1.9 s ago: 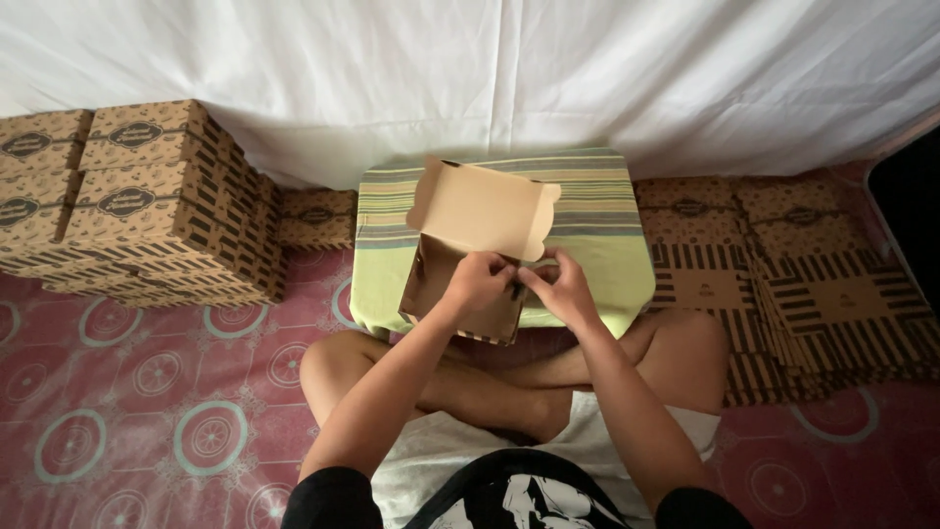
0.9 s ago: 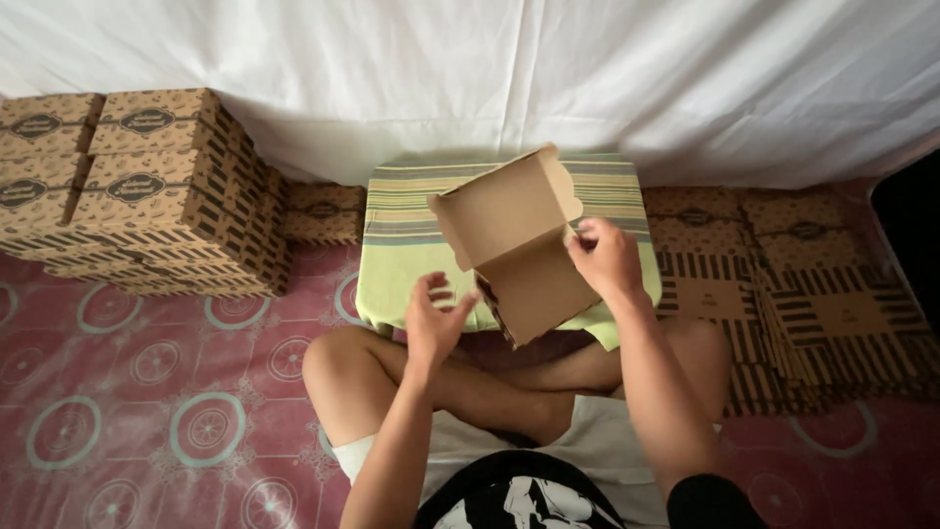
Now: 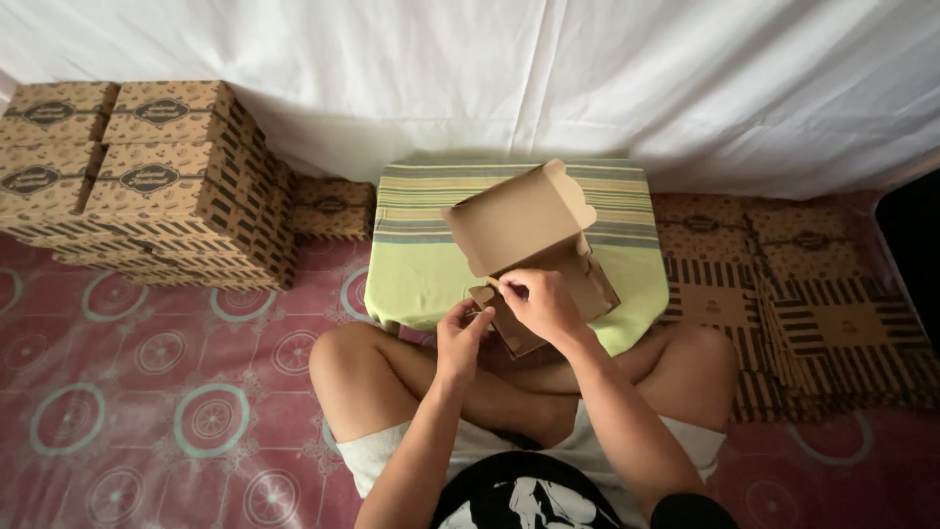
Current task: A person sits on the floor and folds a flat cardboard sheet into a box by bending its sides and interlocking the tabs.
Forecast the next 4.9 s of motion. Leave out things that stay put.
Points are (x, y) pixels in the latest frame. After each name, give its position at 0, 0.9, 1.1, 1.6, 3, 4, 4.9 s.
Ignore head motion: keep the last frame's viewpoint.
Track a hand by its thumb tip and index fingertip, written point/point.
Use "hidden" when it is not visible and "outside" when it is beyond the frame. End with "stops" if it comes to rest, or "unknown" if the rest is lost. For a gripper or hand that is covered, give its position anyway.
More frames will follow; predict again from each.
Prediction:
brown cardboard box with scalloped lid: (532, 257) (542, 266) (546, 265) (544, 265) (541, 260) (542, 264) (518, 273)
left hand: (494, 311)/(486, 302) (492, 294)/(491, 305) (490, 288)/(490, 299) (494, 284)/(492, 295) (489, 281)/(488, 296) (496, 286)/(490, 279) (462, 283)/(462, 280)
right hand: (501, 291)/(499, 287) (506, 299)/(501, 292) (500, 293)/(497, 287) (501, 292)/(502, 287) (502, 283)/(503, 280) (503, 290)/(505, 292) (591, 218)/(598, 214)

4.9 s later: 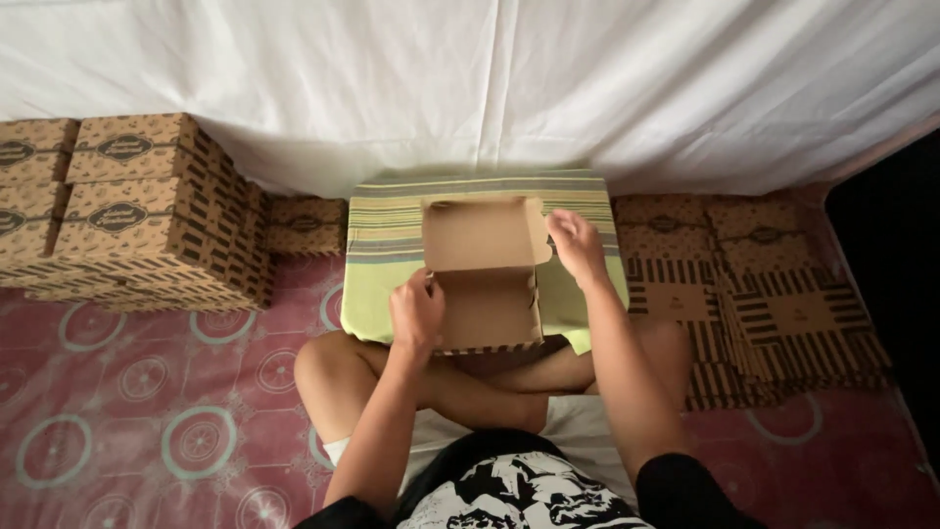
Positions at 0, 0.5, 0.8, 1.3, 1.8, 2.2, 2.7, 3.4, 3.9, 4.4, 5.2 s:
brown cardboard box with scalloped lid: (483, 272) (475, 253) (471, 265) (458, 269) (458, 271) (458, 274) (459, 271) (458, 272) (462, 271) (480, 266) (512, 265)
left hand: (432, 284)/(432, 281) (433, 265)/(389, 242) (479, 259)/(473, 234) (496, 246)/(499, 233) (502, 248)/(499, 244) (506, 255)/(499, 252) (499, 247)/(499, 250) (517, 249)/(499, 254) (526, 258)/(515, 243) (419, 233)/(400, 212) (458, 244)/(457, 234)
right hand: (547, 217)/(555, 214) (537, 196)/(537, 189) (518, 222)/(520, 219) (510, 236)/(512, 234) (512, 240)/(510, 238) (510, 244)/(509, 246) (498, 255)/(506, 230) (508, 250)/(513, 236) (525, 241)/(528, 217) (537, 218)/(543, 196) (551, 228)/(555, 230)

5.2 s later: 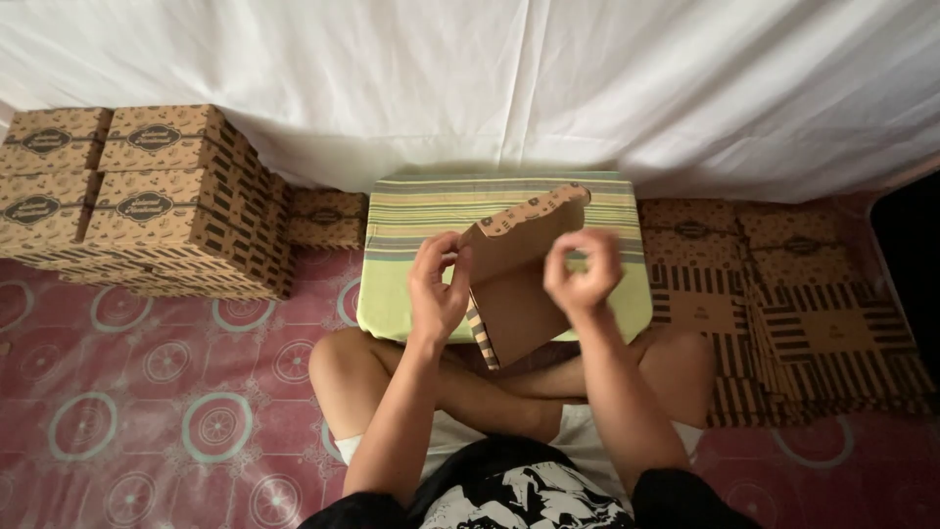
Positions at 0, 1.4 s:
left hand: (467, 248)/(466, 239) (501, 267)/(500, 257)
right hand: (564, 234)/(568, 236) (509, 270)/(514, 260)

